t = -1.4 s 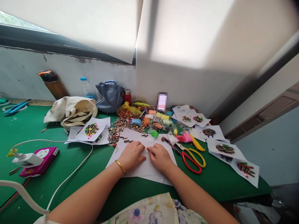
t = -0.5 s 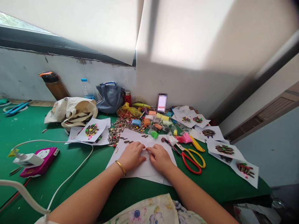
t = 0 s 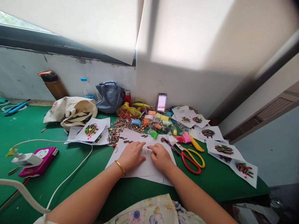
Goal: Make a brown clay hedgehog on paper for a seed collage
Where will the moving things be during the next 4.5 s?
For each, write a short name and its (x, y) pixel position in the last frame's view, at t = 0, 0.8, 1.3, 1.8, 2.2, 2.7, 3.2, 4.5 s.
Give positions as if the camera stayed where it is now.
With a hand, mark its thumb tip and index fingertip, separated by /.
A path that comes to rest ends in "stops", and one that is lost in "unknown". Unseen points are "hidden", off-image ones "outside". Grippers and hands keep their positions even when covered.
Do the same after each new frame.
left hand: (144, 158)/(146, 144) (145, 158)/(148, 151) (145, 158)/(147, 152) (145, 159)/(147, 152) (145, 159)/(147, 151) (144, 159)/(146, 150) (144, 159)/(146, 151) (146, 165)/(146, 155)

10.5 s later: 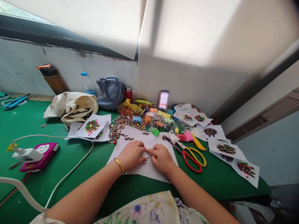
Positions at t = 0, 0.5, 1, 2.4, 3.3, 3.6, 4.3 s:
small white paper with hedgehog outline: (145, 147) (145, 146) (145, 147) (148, 142) (151, 144) (150, 142) (152, 141)
small white clay piece: (147, 148) (147, 148) (147, 148) (140, 144) (144, 145) (143, 143) (143, 143)
left hand: (146, 160)/(146, 152) (146, 160)/(146, 152) (146, 160)/(146, 151) (136, 133)/(136, 127) (143, 138)/(140, 144) (141, 137)/(139, 143) (147, 145)/(146, 142)
right hand: (153, 155)/(146, 152) (153, 155)/(145, 152) (158, 151)/(153, 142) (157, 140)/(155, 136) (164, 132)/(162, 134) (160, 140)/(158, 137) (158, 143)/(154, 140)

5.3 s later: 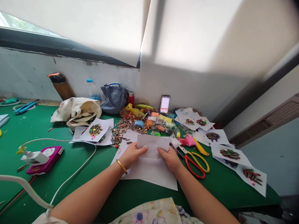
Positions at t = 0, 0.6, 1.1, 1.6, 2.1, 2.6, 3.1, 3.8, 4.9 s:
left hand: (150, 148)/(149, 145) (149, 148)/(148, 143) (148, 147)/(148, 143) (147, 144)/(148, 143) (145, 142)/(147, 143) (148, 148)/(147, 146) stops

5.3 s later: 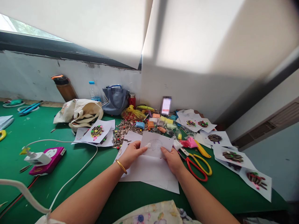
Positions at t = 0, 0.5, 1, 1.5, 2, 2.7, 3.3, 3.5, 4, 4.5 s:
small white paper with hedgehog outline: (156, 145) (156, 146) (155, 146) (155, 147) (154, 147) (154, 153) (158, 162) stops
small white clay piece: (148, 146) (148, 146) (147, 146) (147, 147) (146, 147) (145, 148) (149, 155) stops
pink clay sculpting tool: hidden hidden hidden hidden hidden hidden (174, 146) (174, 146) (172, 146) (156, 156)
left hand: (148, 148)/(148, 146) (150, 148)/(149, 145) (147, 144)/(149, 145) (148, 146)/(148, 146) (149, 149)/(147, 144) (148, 150)/(146, 145) (148, 160)/(150, 148) (148, 163)/(148, 153) (148, 161)/(151, 151) (148, 160)/(150, 154)
right hand: (162, 147)/(159, 144) (162, 148)/(158, 144) (161, 148)/(158, 145) (160, 149)/(157, 145) (160, 149)/(156, 147) (172, 143)/(166, 146) (178, 147)/(178, 149) (179, 149)/(179, 150) (175, 148)/(174, 150) (159, 158)/(156, 156)

